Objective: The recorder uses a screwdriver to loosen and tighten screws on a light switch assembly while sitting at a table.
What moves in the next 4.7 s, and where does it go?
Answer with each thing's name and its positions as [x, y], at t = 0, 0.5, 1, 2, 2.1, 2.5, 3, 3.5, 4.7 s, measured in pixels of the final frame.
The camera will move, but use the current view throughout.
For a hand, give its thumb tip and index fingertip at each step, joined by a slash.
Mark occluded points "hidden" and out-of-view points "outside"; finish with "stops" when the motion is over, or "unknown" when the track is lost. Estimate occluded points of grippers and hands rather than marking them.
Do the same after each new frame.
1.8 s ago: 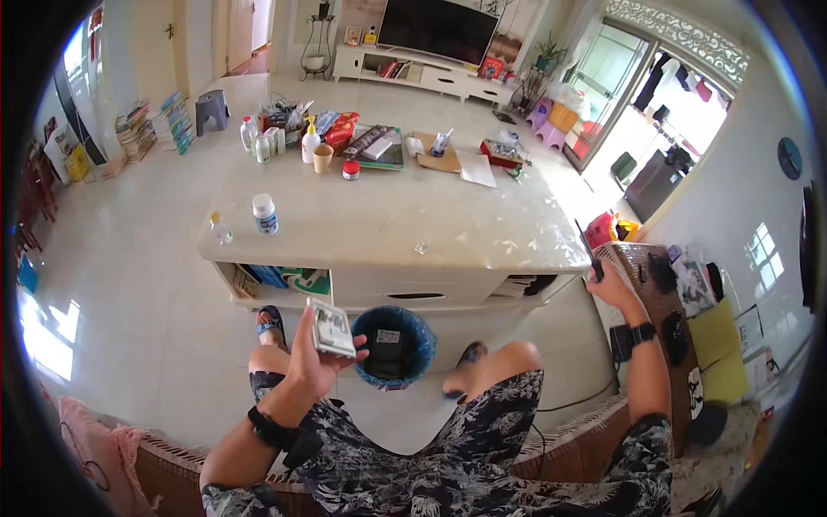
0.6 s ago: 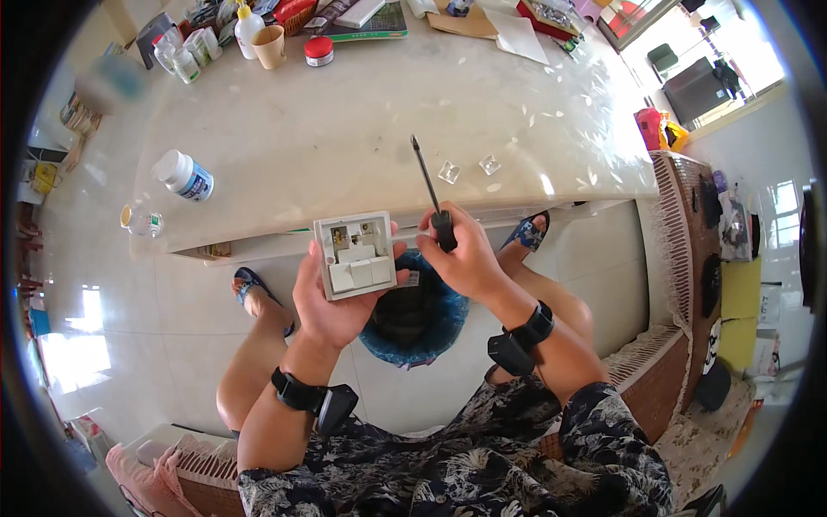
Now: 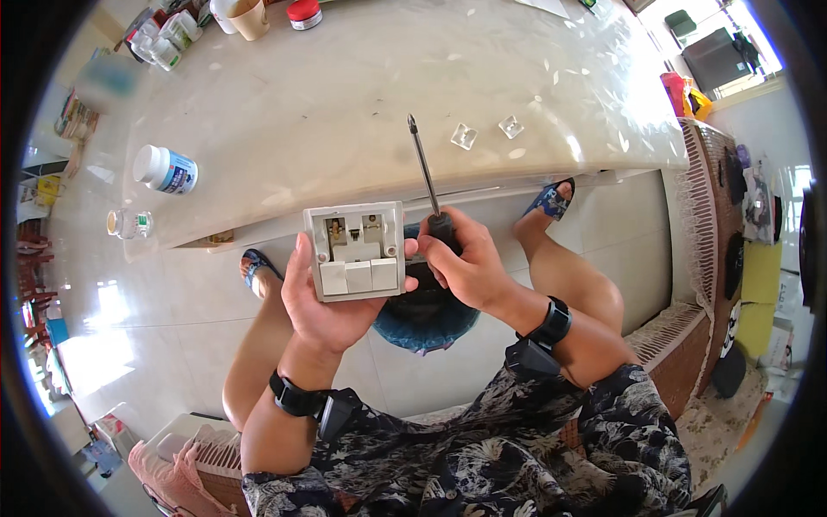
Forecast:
white light switch assembly: [355, 251] [351, 252] [352, 245] [296, 224] [291, 223] [296, 229] [298, 227] [283, 224] [281, 220]
black and orange screwdriver: [438, 216] [439, 216] [433, 223] [405, 271] [406, 273] [408, 278] [408, 283] [379, 297] [371, 287]
left hand: [293, 228]/[366, 204] [283, 236]/[359, 207] [288, 229]/[361, 203] [247, 224]/[280, 189] [246, 221]/[274, 184] [289, 220]/[282, 179] [309, 234]/[287, 178] [288, 226]/[269, 182] [288, 223]/[264, 184]
right hand: [422, 242]/[425, 243] [423, 242]/[426, 246] [422, 245]/[425, 247] [415, 285]/[403, 267] [416, 285]/[404, 271] [418, 285]/[406, 277] [415, 289]/[404, 280] [383, 312]/[373, 297] [384, 306]/[377, 287]

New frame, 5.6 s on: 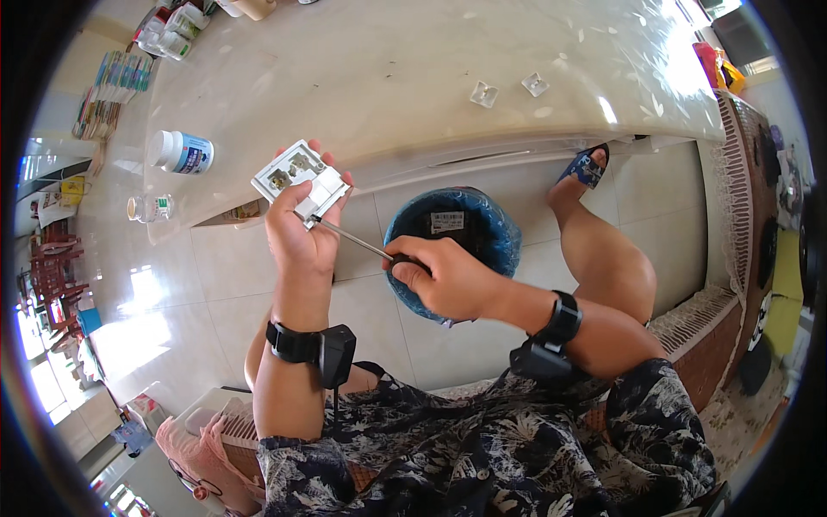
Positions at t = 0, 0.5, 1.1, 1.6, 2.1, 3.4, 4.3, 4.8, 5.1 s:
white light switch assembly: [301, 184] [299, 189] [312, 182] [309, 181] [318, 176] [334, 195] [317, 196] [327, 192] [332, 194]
black and orange screwdriver: [393, 258] [386, 255] [407, 261] [391, 251] [406, 242] [424, 245] [393, 271] [413, 240] [419, 239]
left hand: [309, 186]/[289, 146] [304, 187]/[279, 156] [317, 190]/[303, 141] [315, 183]/[295, 142] [319, 183]/[305, 133] [337, 199]/[327, 152] [320, 201]/[296, 163] [338, 211]/[324, 149] [343, 212]/[334, 149]
right hand: [392, 273]/[386, 260] [398, 279]/[395, 258] [410, 248]/[399, 277] [396, 263]/[391, 248] [407, 244]/[402, 243] [422, 258]/[427, 246] [385, 278]/[398, 283] [408, 247]/[433, 247] [412, 248]/[438, 248]

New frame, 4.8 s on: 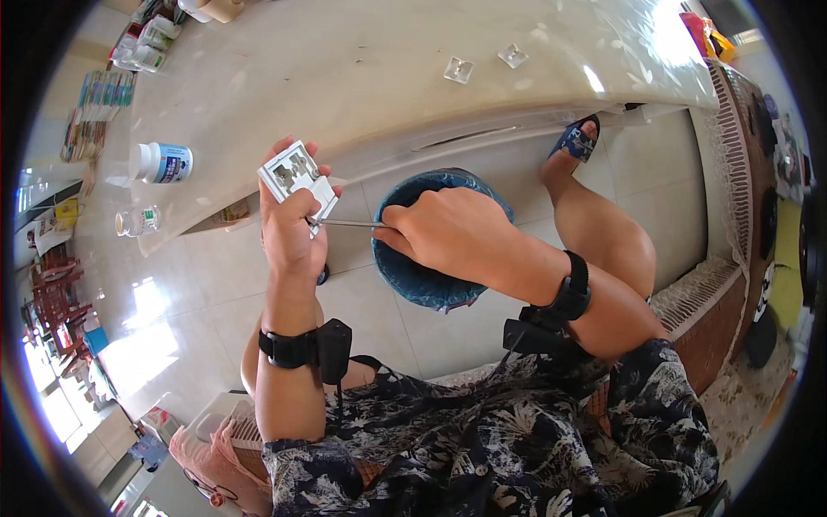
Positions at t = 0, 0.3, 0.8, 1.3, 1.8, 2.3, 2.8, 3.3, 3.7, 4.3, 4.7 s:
white light switch assembly: [298, 185] [304, 186] [301, 188] [294, 196] [291, 186] [311, 182] [290, 195] [297, 189] [352, 196] [368, 203] [368, 202]
black and orange screwdriver: [390, 226] [396, 224] [395, 225] [372, 259] [375, 245] [387, 243] [390, 226] [429, 190] [391, 231] [393, 237] [394, 241]
left hand: [311, 203]/[293, 141] [316, 204]/[303, 141] [311, 196]/[296, 144] [292, 198]/[272, 161] [295, 191]/[273, 146] [311, 187]/[303, 133] [281, 165]/[271, 154] [240, 169]/[285, 127] [271, 188]/[362, 138] [316, 188]/[379, 153] [321, 175]/[375, 147]
right hand: [385, 234]/[413, 232] [389, 234]/[417, 232] [390, 234]/[412, 233] [360, 262]/[371, 280] [354, 253]/[390, 268] [365, 249]/[401, 263] [388, 234]/[410, 233] [405, 217]/[412, 207] [367, 251]/[348, 213] [380, 250]/[369, 219] [379, 251]/[362, 219]

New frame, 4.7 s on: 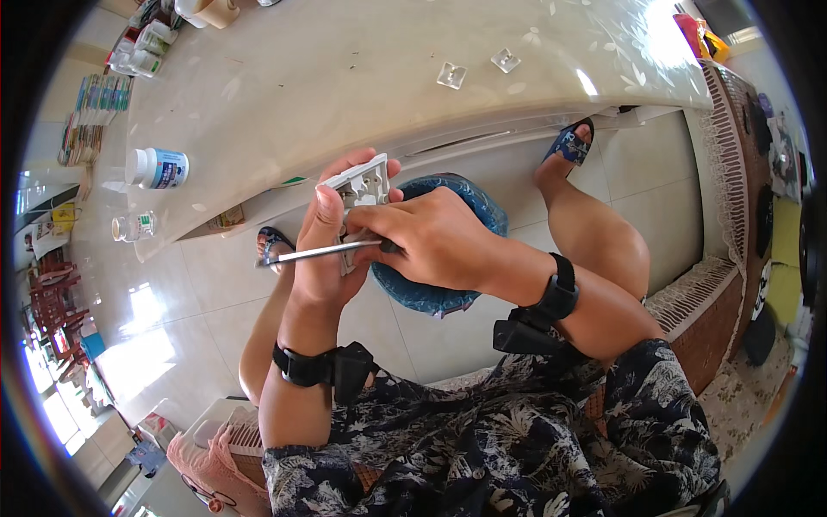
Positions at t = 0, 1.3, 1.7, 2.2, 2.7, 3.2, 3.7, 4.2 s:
white light switch assembly: [358, 206] [311, 237] [326, 231] [365, 183] [368, 185] [368, 202] [325, 204] [304, 218]
black and orange screwdriver: [385, 244] [442, 69] [468, 37] [490, 33] [465, 121] [419, 149] [395, 156] [379, 206]
left hand: [311, 179]/[365, 151] [254, 327]/[316, 161] [246, 311]/[338, 179] [298, 166]/[367, 152] [309, 163]/[376, 154] [331, 182]/[362, 184] [292, 175]/[295, 182] [281, 178]/[287, 196]
right hand: [370, 255]/[353, 223] [457, 113]/[458, 81] [478, 113]/[472, 45] [538, 54]/[499, 20] [532, 71]/[467, 92] [421, 120]/[426, 142] [412, 141]/[426, 142] [404, 221]/[403, 198]

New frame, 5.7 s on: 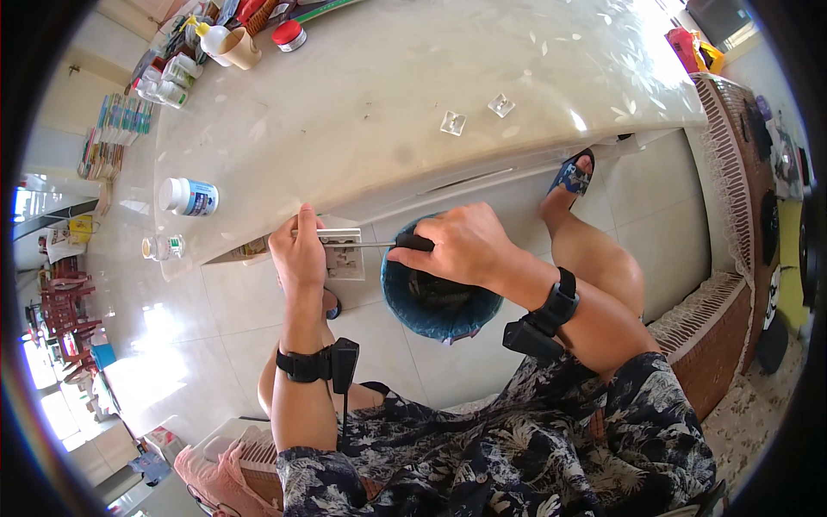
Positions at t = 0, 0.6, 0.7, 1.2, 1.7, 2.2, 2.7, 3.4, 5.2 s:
white light switch assembly: [328, 253] [333, 236] [331, 239] [334, 230] [337, 228] [338, 225] [325, 219] [336, 233] [373, 244]
black and orange screwdriver: [401, 243] [405, 231] [402, 233] [409, 232] [406, 231] [412, 223] [417, 219] [417, 223] [410, 200]
left hand: [303, 205]/[318, 230] [313, 206]/[320, 213] [322, 211]/[312, 208] [340, 231]/[314, 203] [337, 227]/[316, 210] [335, 228]/[319, 195] [287, 211]/[300, 193] [331, 222]/[323, 210] [373, 243]/[369, 219]
right hand: [397, 258]/[432, 245] [395, 245]/[429, 234] [399, 247]/[428, 234] [407, 240]/[427, 237] [405, 241]/[430, 241] [409, 231]/[435, 235] [416, 226]/[439, 227] [415, 236]/[438, 233] [395, 246]/[424, 228]

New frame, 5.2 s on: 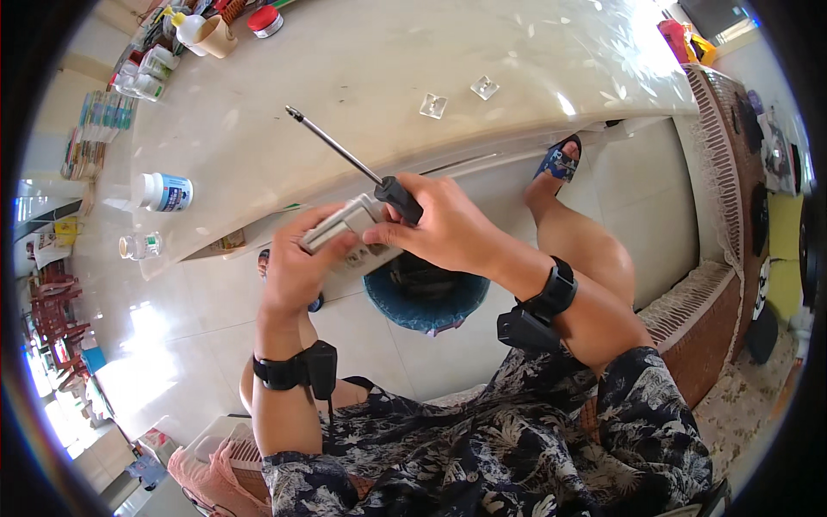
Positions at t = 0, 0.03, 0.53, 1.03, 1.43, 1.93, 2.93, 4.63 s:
white light switch assembly: [349, 235] [353, 236] [347, 228] [299, 230] [303, 231] [312, 241] [327, 265] [393, 263]
black and orange screwdriver: [386, 187] [386, 188] [388, 204] [426, 183] [428, 189] [419, 205] [430, 207] [470, 178]
left hand: [348, 234]/[344, 208] [354, 236]/[350, 211] [364, 228]/[334, 193] [318, 244]/[294, 212] [318, 248]/[303, 212] [325, 254]/[312, 218] [342, 275]/[329, 241] [411, 263]/[383, 245]
right hand: [372, 236]/[402, 217] [373, 235]/[402, 217] [376, 220]/[393, 210] [416, 200]/[465, 184] [422, 206]/[472, 191] [419, 225]/[461, 207] [428, 224]/[467, 197] [492, 88]/[491, 129]

